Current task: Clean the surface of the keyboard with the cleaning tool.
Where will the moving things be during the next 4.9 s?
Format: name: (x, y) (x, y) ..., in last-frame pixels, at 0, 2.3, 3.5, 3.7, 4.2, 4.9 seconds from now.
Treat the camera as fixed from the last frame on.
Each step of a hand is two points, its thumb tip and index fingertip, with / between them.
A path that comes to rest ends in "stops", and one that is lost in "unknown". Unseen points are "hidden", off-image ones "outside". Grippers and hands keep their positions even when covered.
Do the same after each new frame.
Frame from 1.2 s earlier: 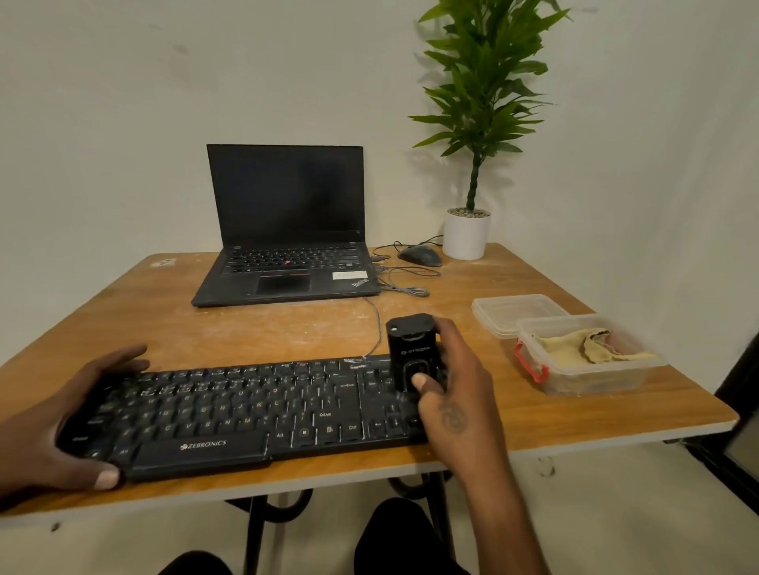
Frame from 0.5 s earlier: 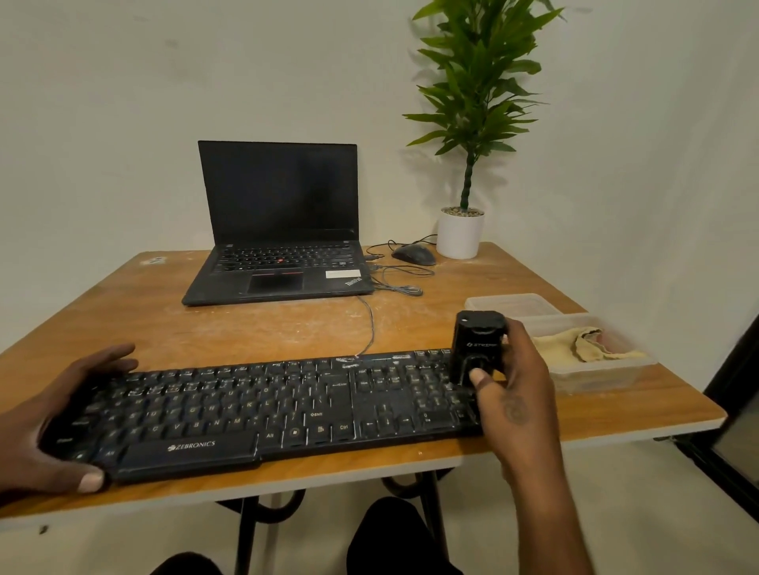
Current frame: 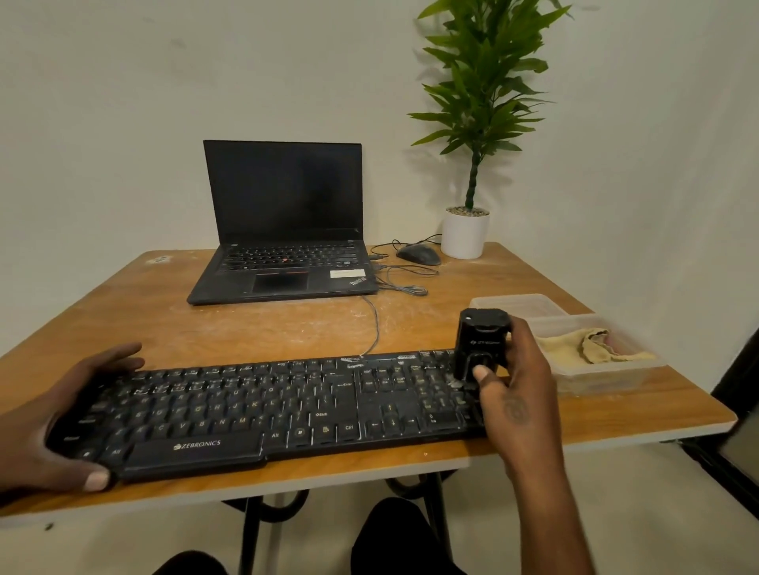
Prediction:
black keyboard cleaning brush: hidden (364, 346) (340, 346) (331, 346) (285, 350) (238, 346)

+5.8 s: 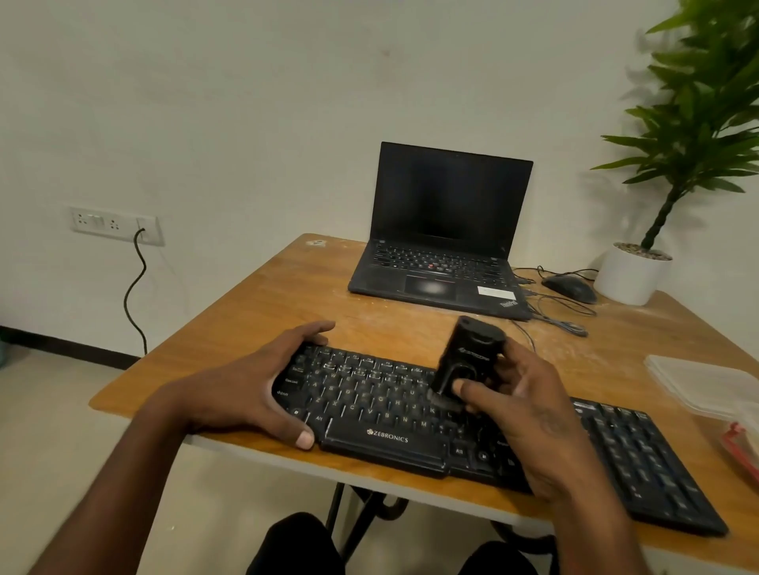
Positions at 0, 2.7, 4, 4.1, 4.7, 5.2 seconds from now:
black keyboard cleaning brush: (468, 357) (526, 379) (511, 368) (464, 364) (457, 357) (461, 355)
left hand: (306, 445)/(334, 322) (284, 465)/(321, 344) (312, 448)/(338, 320) stops
right hand: (456, 385)/(466, 335) (515, 405)/(521, 360) (499, 391)/(508, 346) (461, 394)/(459, 347) (450, 383)/(452, 339) (451, 386)/(451, 341)

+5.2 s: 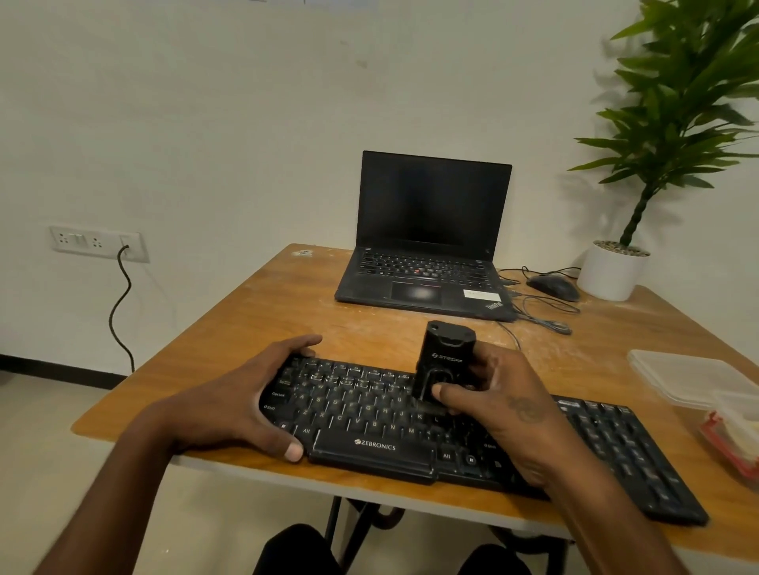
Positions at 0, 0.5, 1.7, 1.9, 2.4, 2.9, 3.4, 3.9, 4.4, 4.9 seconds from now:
black keyboard cleaning brush: (445, 360) (437, 363) (407, 352) (358, 349) (426, 359) (355, 347) (295, 341) (298, 341) (354, 347) (339, 350)
left hand: (297, 459)/(322, 334) (295, 457)/(321, 335) (297, 455)/(321, 336) (296, 455)/(319, 333) (296, 452)/(318, 330) (287, 452)/(311, 326) (269, 448)/(291, 326) stops
right hand: (436, 392)/(434, 347) (425, 395)/(426, 344) (394, 378)/(399, 332) (345, 372)/(349, 326) (412, 385)/(417, 342) (346, 369)/(351, 320) (287, 362)/(290, 317) (290, 362)/(291, 320) (345, 367)/(348, 325) (333, 370)/(333, 320)

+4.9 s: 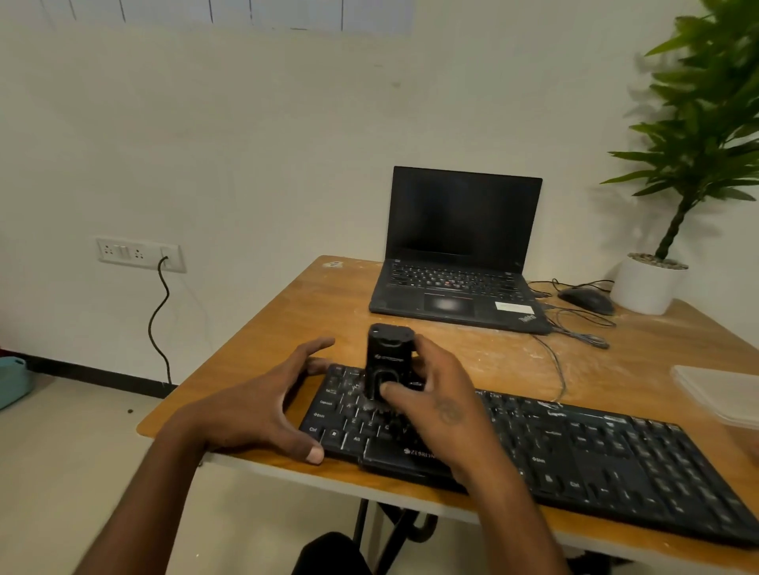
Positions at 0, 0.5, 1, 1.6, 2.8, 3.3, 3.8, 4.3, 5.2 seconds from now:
black keyboard cleaning brush: (389, 360) (360, 353) (422, 363) (403, 363) (412, 364) (365, 349) (381, 346) (388, 346) (340, 346)
right hand: (383, 380)/(383, 331) (354, 373)/(354, 336) (416, 386)/(416, 348) (396, 384)/(398, 343) (408, 386)/(406, 348) (361, 368)/(359, 327) (371, 366)/(374, 318) (379, 363)/(386, 322) (338, 361)/(338, 321)

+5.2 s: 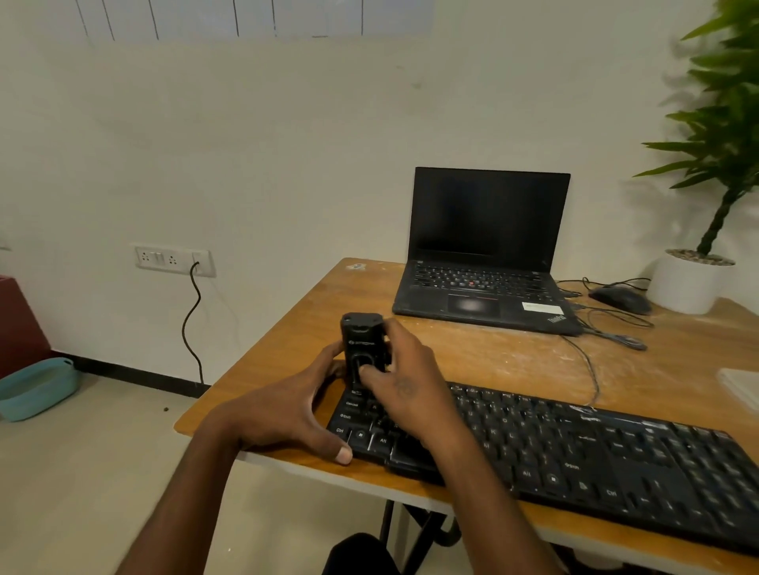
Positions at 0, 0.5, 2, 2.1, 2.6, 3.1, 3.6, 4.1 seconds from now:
black keyboard cleaning brush: (364, 347) (368, 347) (423, 354) (457, 360) (452, 362) (444, 357) (390, 349) (401, 351)
right hand: (363, 362)/(362, 323) (365, 365)/(364, 326) (418, 374)/(418, 328) (449, 378)/(453, 336) (444, 382)/(448, 339) (440, 378)/(440, 334) (388, 369)/(387, 325) (395, 370)/(396, 326)

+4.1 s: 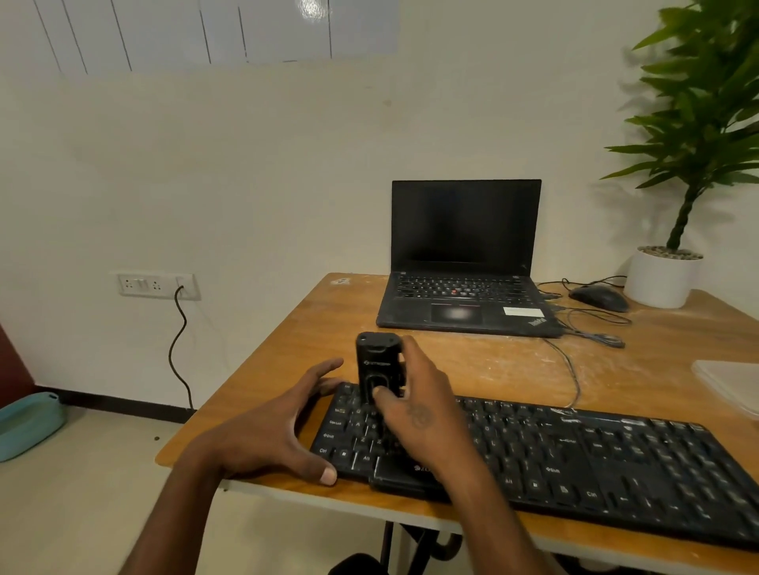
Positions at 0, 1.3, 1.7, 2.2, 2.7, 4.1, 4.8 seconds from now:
black keyboard cleaning brush: (379, 366) (432, 368) (482, 376) (459, 376) (417, 367) (429, 366) (427, 372)
left hand: (330, 477)/(346, 360) (353, 481)/(360, 356) (355, 486)/(357, 361) (351, 486)/(356, 364) (355, 484)/(358, 362) (363, 487)/(364, 364) (361, 488)/(364, 362)
right hand: (375, 386)/(374, 342) (427, 390)/(425, 351) (475, 399)/(476, 357) (455, 398)/(454, 355) (417, 390)/(413, 345) (425, 389)/(419, 338) (429, 393)/(420, 350)

